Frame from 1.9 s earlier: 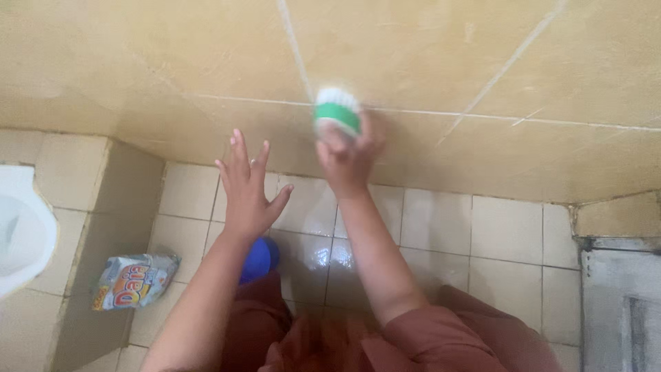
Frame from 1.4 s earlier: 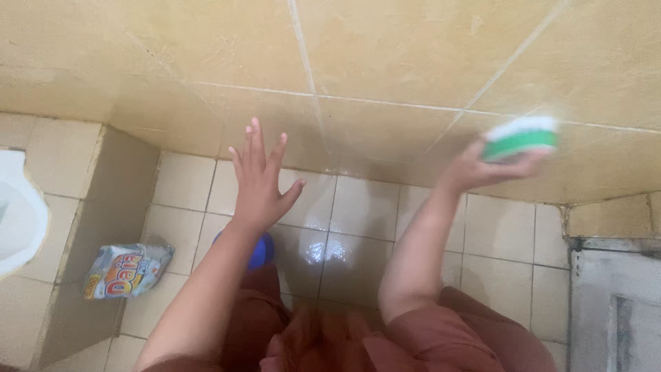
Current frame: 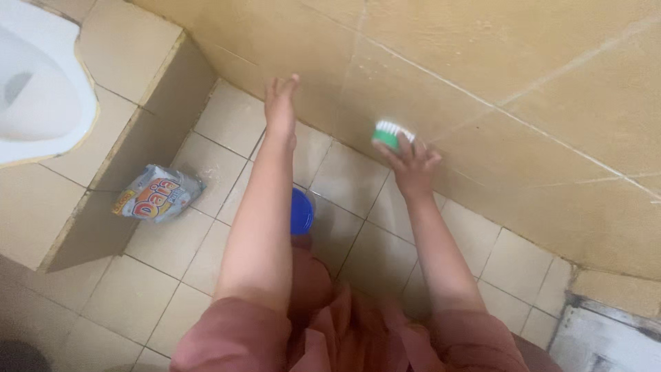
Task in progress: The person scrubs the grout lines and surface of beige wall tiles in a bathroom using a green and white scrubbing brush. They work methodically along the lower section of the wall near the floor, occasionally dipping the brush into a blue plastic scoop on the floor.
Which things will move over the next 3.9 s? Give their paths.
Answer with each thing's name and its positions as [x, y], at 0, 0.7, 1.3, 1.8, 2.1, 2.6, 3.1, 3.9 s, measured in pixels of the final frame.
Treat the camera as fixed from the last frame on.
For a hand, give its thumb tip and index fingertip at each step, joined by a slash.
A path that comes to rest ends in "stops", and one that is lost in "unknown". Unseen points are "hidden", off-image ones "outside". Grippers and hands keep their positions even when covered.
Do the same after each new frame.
green and white scrubbing brush: [393, 136] [364, 132] [353, 128] [310, 83] [307, 59] [260, 60] [218, 46] outside
left hand: [294, 78]/[273, 76] [290, 113]/[296, 120] [292, 109]/[297, 114] [291, 113]/[297, 117] [294, 114]/[301, 119] [297, 110]/[300, 110] [295, 100]/[298, 103] [295, 94]/[270, 96]
right hand: [405, 148]/[380, 138] [380, 141]/[349, 136] [359, 140]/[332, 130] [328, 109]/[295, 94] [329, 84]/[292, 72] [276, 81]/[243, 66] [234, 64]/[201, 51] [200, 3]/outside

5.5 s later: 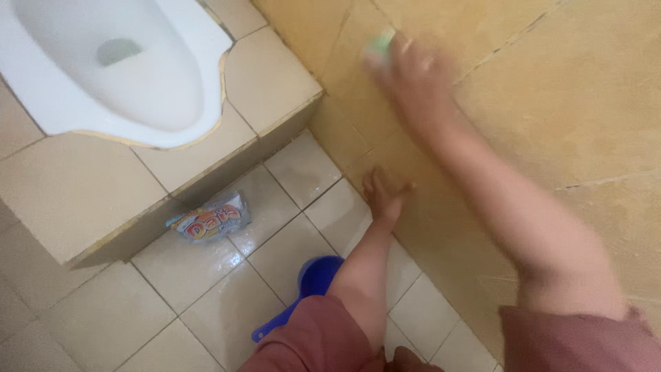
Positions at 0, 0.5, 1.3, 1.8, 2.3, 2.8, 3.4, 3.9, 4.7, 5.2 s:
green and white scrubbing brush: [389, 50] [390, 54] outside [546, 116] [473, 161] [429, 188] [547, 312] [595, 350] outside outside
left hand: [413, 185]/[374, 165] [413, 185]/[375, 167] [413, 184]/[375, 168] [411, 192]/[371, 174] [415, 190]/[375, 171] [383, 200]/[365, 197] [392, 160]/[359, 151] [614, 285]/[646, 261] [520, 312]/[568, 312] [497, 299]/[554, 297]
right hand: [398, 82]/[374, 55] [397, 74]/[371, 48] [618, 67]/[614, 25] unknown

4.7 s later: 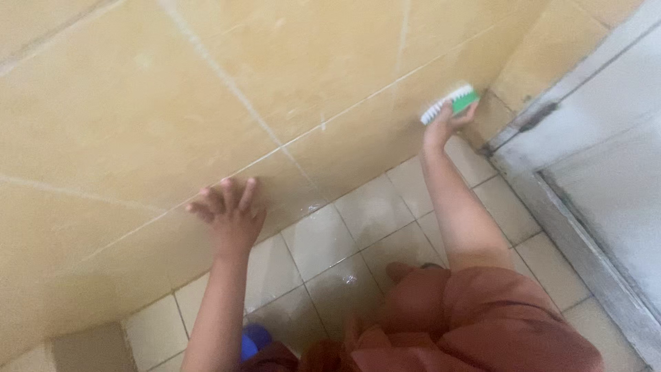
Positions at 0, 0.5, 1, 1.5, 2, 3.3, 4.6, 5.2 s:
green and white scrubbing brush: [449, 105] [484, 79] [493, 72] [480, 87] [465, 101] [452, 125] [429, 129] [439, 122]
left hand: [264, 205]/[252, 180] [263, 209]/[247, 179] [263, 217]/[244, 196] [263, 217]/[243, 192] [267, 219]/[242, 194] [264, 223]/[236, 201] [267, 214]/[250, 188] [267, 214]/[249, 187]
right hand: [449, 99]/[483, 95] [482, 70]/[520, 65] [487, 63]/[529, 54] [472, 87]/[510, 80] [462, 97]/[492, 94] [458, 113]/[470, 119] [414, 134]/[445, 133] [433, 126]/[457, 127]

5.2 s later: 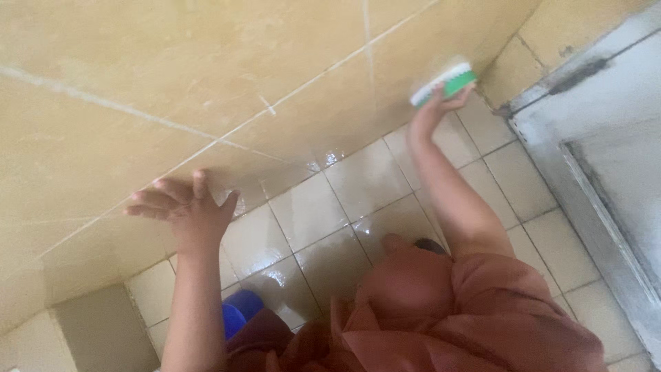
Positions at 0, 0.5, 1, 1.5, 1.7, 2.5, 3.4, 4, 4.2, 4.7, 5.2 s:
green and white scrubbing brush: [444, 85] [458, 83] [435, 103] [420, 121] [432, 105] [334, 125] [364, 58] [340, 152] [344, 161] [354, 155] [377, 141]
left hand: [235, 196]/[198, 172] [241, 201]/[193, 184] [244, 198]/[194, 186] [242, 199]/[191, 183] [241, 201]/[190, 180] [226, 209]/[190, 191] [199, 195]/[179, 186] [209, 208]/[181, 193] [204, 218]/[170, 201] [196, 222]/[155, 211] [198, 221]/[153, 218]
right hand: [436, 90]/[468, 90] [456, 79]/[477, 83] [443, 91]/[438, 98] [431, 105]/[424, 107] [431, 99]/[445, 99] [338, 150]/[342, 125] [347, 100]/[366, 86] [330, 158]/[367, 156] [342, 157]/[369, 158] [352, 150]/[380, 153] [373, 138]/[402, 140]

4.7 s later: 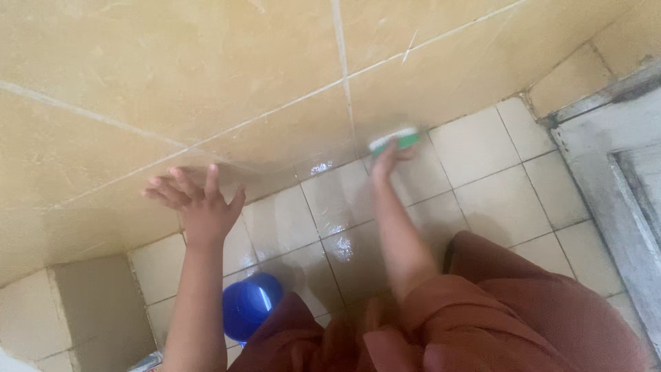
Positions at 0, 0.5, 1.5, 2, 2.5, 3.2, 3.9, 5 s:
green and white scrubbing brush: [395, 142] [422, 129] [414, 137] [456, 119] [370, 137] [337, 148] [329, 138] [352, 150]
left hand: [242, 187]/[213, 168] [243, 186]/[211, 174] [250, 188]/[213, 176] [246, 192]/[213, 180] [258, 182]/[234, 155] [219, 197]/[197, 173] [152, 235]/[89, 227] [162, 220]/[83, 230]
right hand: [395, 136]/[421, 142] [419, 126]/[447, 131] [427, 119]/[441, 125] [463, 111]/[475, 121] [357, 145]/[394, 147] [323, 156]/[355, 142] [316, 148]/[324, 139] [331, 159]/[358, 151]

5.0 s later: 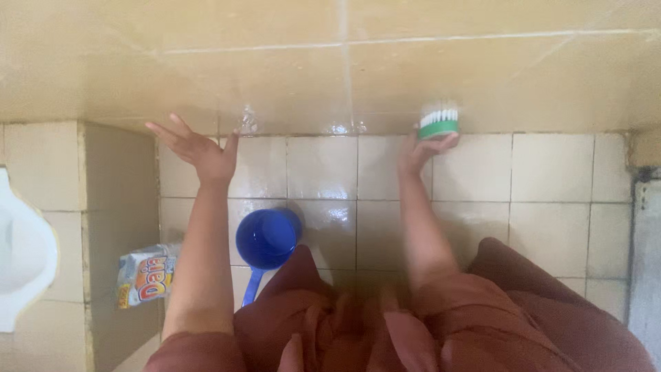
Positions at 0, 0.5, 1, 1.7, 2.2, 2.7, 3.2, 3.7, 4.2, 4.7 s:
green and white scrubbing brush: [438, 124] [432, 141] [416, 140] [435, 139] [355, 145] [353, 114] outside outside outside outside
left hand: [237, 134]/[171, 119] [300, 128]/[256, 106] [305, 130]/[266, 110] [287, 136]/[255, 107] [264, 140]/[226, 114] [248, 131]/[199, 110] [295, 110]/[257, 80] [327, 104]/[292, 66] [379, 65]/[348, 5] [354, 40]/[268, 7]
right hand: [412, 126]/[445, 126] [433, 137]/[437, 150] [432, 133]/[416, 130] [440, 136]/[445, 147] [366, 134]/[350, 136] [372, 101]/[341, 102] [413, 23]/outside [395, 30]/outside outside outside

